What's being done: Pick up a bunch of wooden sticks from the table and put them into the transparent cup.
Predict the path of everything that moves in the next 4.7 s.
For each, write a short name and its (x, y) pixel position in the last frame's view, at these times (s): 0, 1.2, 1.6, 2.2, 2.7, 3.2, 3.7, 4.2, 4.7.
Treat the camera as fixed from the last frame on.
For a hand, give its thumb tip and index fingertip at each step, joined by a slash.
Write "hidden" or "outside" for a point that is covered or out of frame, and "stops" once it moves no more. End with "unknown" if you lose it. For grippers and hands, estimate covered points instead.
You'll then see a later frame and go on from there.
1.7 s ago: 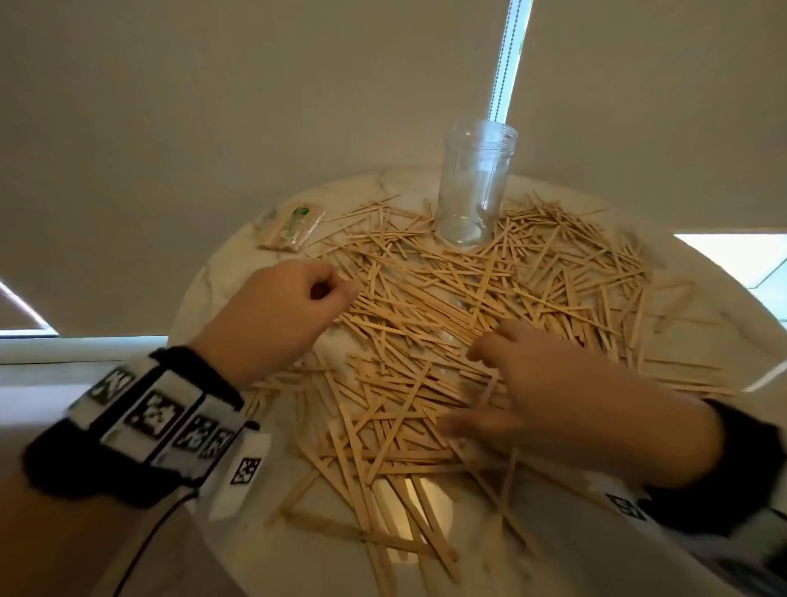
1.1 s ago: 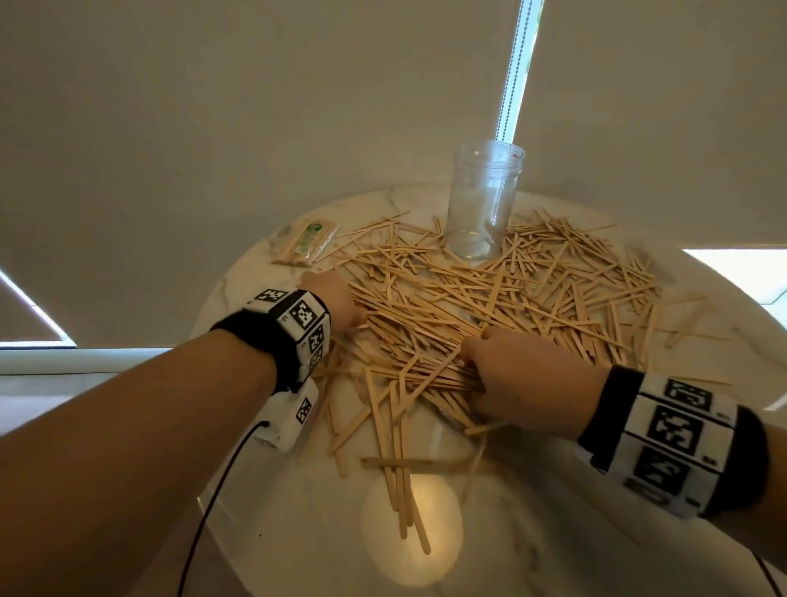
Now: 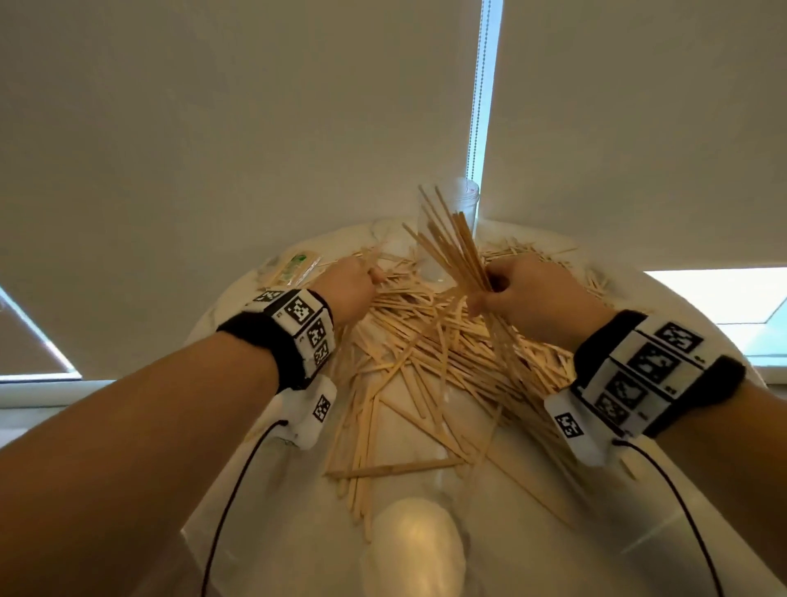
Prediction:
bunch of wooden sticks: (477, 281) (387, 247) (382, 235) (392, 249) (432, 262) (423, 238) (400, 201) (393, 209) (439, 262)
left hand: (365, 286)/(383, 290) (391, 214)/(402, 236) (386, 200)/(399, 216) (399, 203)/(414, 228) (481, 247)/(475, 254) (444, 211)/(455, 259) (406, 165)/(420, 198) (409, 186)/(422, 213) (467, 264)/(456, 290)
right hand: (465, 296)/(465, 296) (428, 279)/(427, 242) (441, 256)/(445, 239) (436, 237)/(437, 245) (449, 231)/(446, 239) (455, 192)/(456, 191) (410, 286)/(411, 298) (418, 294)/(415, 308) (500, 114)/(487, 152)

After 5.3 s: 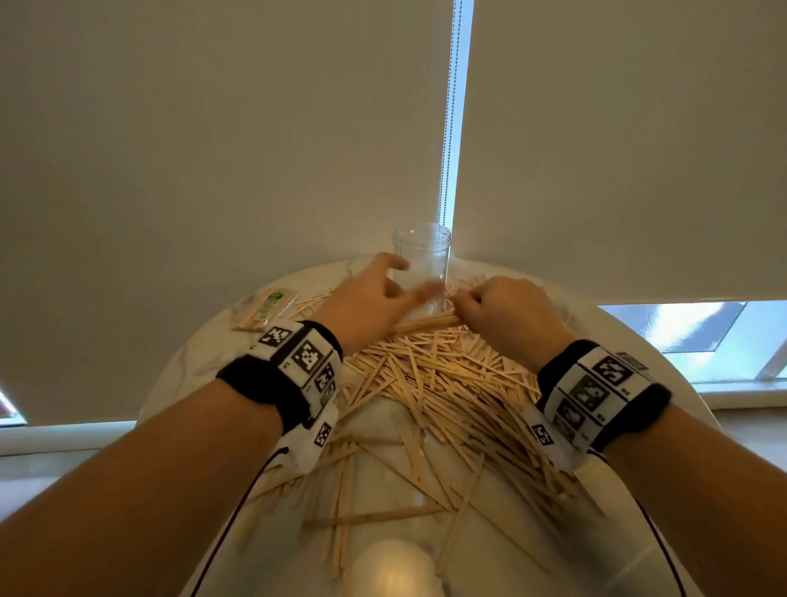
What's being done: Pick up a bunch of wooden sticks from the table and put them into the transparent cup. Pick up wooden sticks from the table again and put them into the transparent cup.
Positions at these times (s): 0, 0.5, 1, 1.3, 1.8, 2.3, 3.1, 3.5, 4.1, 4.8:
bunch of wooden sticks: (443, 321) (438, 304) (455, 215) (424, 224) (415, 282) stops
bunch of wooden sticks: hidden hidden hidden hidden hidden hidden hidden (439, 403) (436, 324) (377, 317)
left hand: (445, 283)/(414, 266) (413, 246)/(419, 285) (405, 220)/(389, 235) (440, 245)/(395, 222) (436, 253)/(405, 235) (371, 323)/(341, 326) (360, 406)/(345, 407) (356, 389)/(346, 390) (398, 280)/(392, 325) (388, 289)/(396, 305)
right hand: (455, 286)/(470, 324) (455, 265)/(460, 319) (457, 199)/(468, 227) (419, 212)/(444, 212) (408, 238)/(409, 235) (408, 320)/(426, 329) (420, 420)/(439, 403) (437, 399)/(444, 395) (426, 333)/(428, 336) (400, 351)/(396, 344)

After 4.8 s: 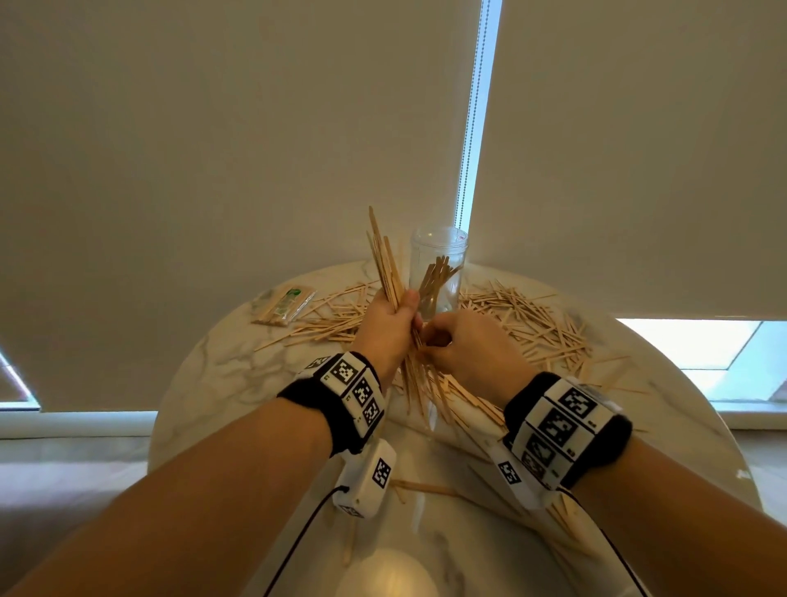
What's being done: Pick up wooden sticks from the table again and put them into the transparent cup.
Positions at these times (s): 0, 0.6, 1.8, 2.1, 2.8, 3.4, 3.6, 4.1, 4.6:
bunch of wooden sticks: (398, 314) (427, 308) (435, 316) (392, 288) (404, 248) (415, 232) (420, 276) (441, 339) (449, 304)
left hand: (409, 287)/(417, 303) (445, 291)/(451, 292) (465, 314)/(457, 329) (411, 240)/(408, 282) (429, 214)/(423, 259) (448, 250)/(438, 282) (439, 296)/(429, 324) (470, 358)/(453, 352) (390, 247)/(402, 280)
right hand: (420, 347)/(415, 341) (448, 279)/(446, 279) (422, 246)/(417, 249) (398, 379)/(414, 328) (405, 348)/(417, 355) (434, 354)/(445, 371) (487, 241)/(477, 247) (439, 296)/(458, 329) (489, 273)/(499, 319)

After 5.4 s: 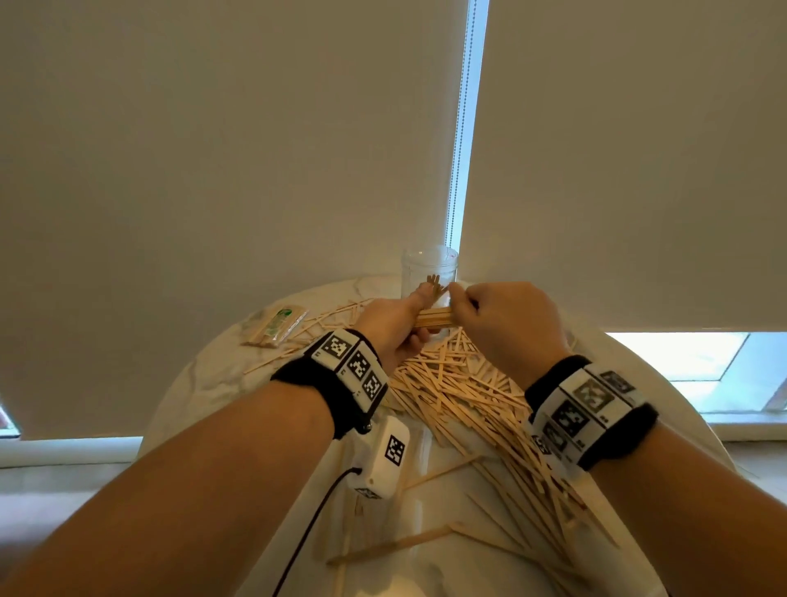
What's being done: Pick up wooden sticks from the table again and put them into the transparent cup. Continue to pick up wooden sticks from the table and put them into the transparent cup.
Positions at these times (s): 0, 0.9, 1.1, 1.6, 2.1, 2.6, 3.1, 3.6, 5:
bunch of wooden sticks: (438, 318) (427, 272) (430, 302) hidden hidden hidden hidden hidden hidden
bunch of wooden sticks: hidden hidden hidden hidden hidden (486, 402) (474, 366) (413, 369) (405, 336)
left hand: (427, 282)/(431, 314) (443, 277)/(403, 239) (445, 278)/(401, 247) (379, 331)/(351, 330) (376, 362)/(355, 341) (372, 354)/(370, 344) (410, 346)/(408, 373) (428, 319)/(438, 343) (415, 300)/(421, 328)
right hand: (451, 278)/(469, 320) (422, 241)/(434, 249) (412, 242)/(426, 251) (440, 367)/(479, 369) (460, 408)/(474, 395) (474, 394)/(489, 392) (461, 368)/(465, 369) (420, 352)/(412, 354) (432, 314)/(419, 290)

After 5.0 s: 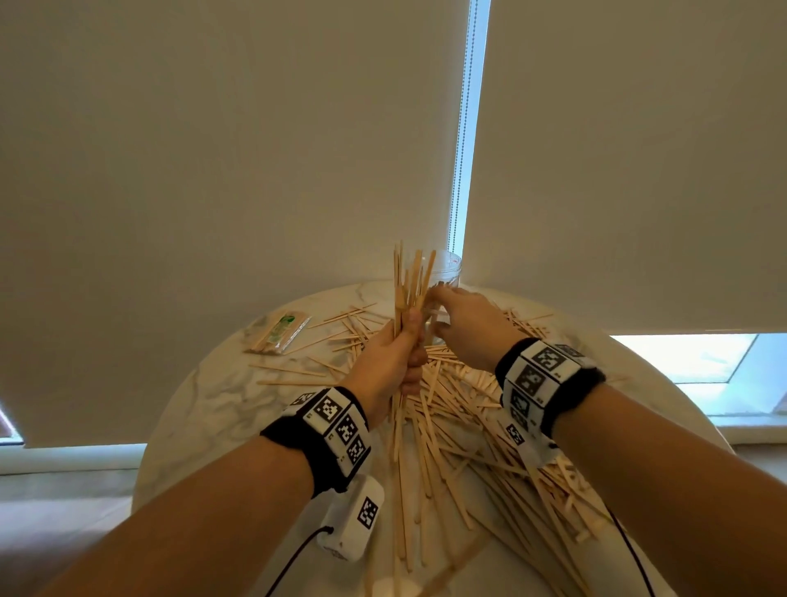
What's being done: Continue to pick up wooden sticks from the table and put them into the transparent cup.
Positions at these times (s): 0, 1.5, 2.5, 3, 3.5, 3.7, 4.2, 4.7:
bunch of wooden sticks: (408, 345) (382, 306) (325, 283) (412, 331) (431, 337) (439, 334) (394, 305) (348, 234)
left hand: (418, 308)/(424, 337) (385, 277)/(392, 282) (327, 258)/(341, 267) (443, 320)/(439, 336) (462, 335)/(449, 357) (468, 333)/(460, 352) (401, 260)/(404, 278) (342, 167)/(351, 210)
right hand: (436, 321)/(422, 297) (389, 412)/(409, 411) (415, 333)/(416, 354) (425, 277)/(438, 277) (434, 276)/(450, 311) (434, 272)/(445, 313) (392, 368)/(400, 347) (393, 380)/(413, 386)

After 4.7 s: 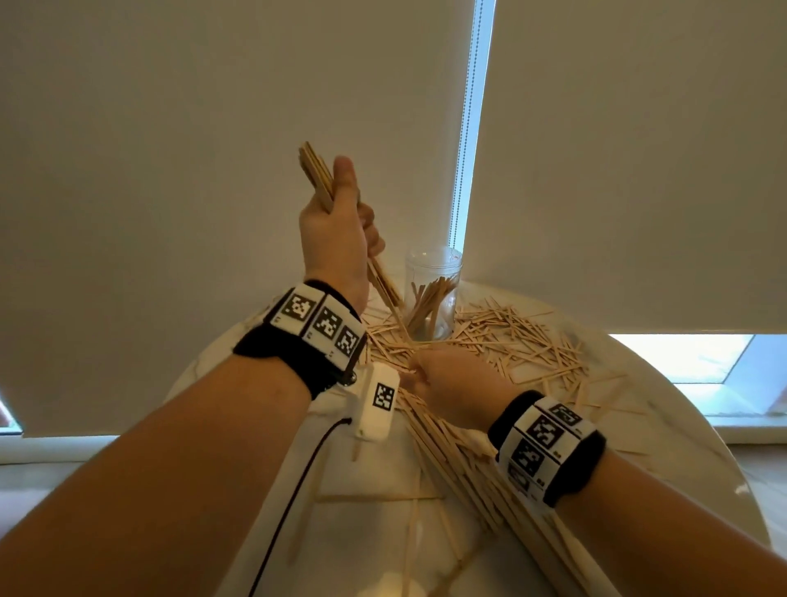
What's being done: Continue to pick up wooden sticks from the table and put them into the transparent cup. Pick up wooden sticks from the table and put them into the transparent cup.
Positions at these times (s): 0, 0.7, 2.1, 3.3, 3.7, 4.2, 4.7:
bunch of wooden sticks: (352, 228) (397, 264) (423, 345) (468, 234) (427, 273) (434, 294) hidden
left hand: (348, 160)/(355, 203) (424, 222)/(409, 261) (457, 373)/(439, 354) (420, 235)/(392, 250) (452, 281)/(415, 243) (452, 285)/(414, 245) (446, 290)/(389, 253)
right hand: (394, 374)/(413, 381) (390, 346)/(399, 390) (423, 313)/(433, 325) (472, 209)/(491, 237) (421, 257)/(433, 256) (421, 259)/(433, 261) (447, 270)/(456, 284)

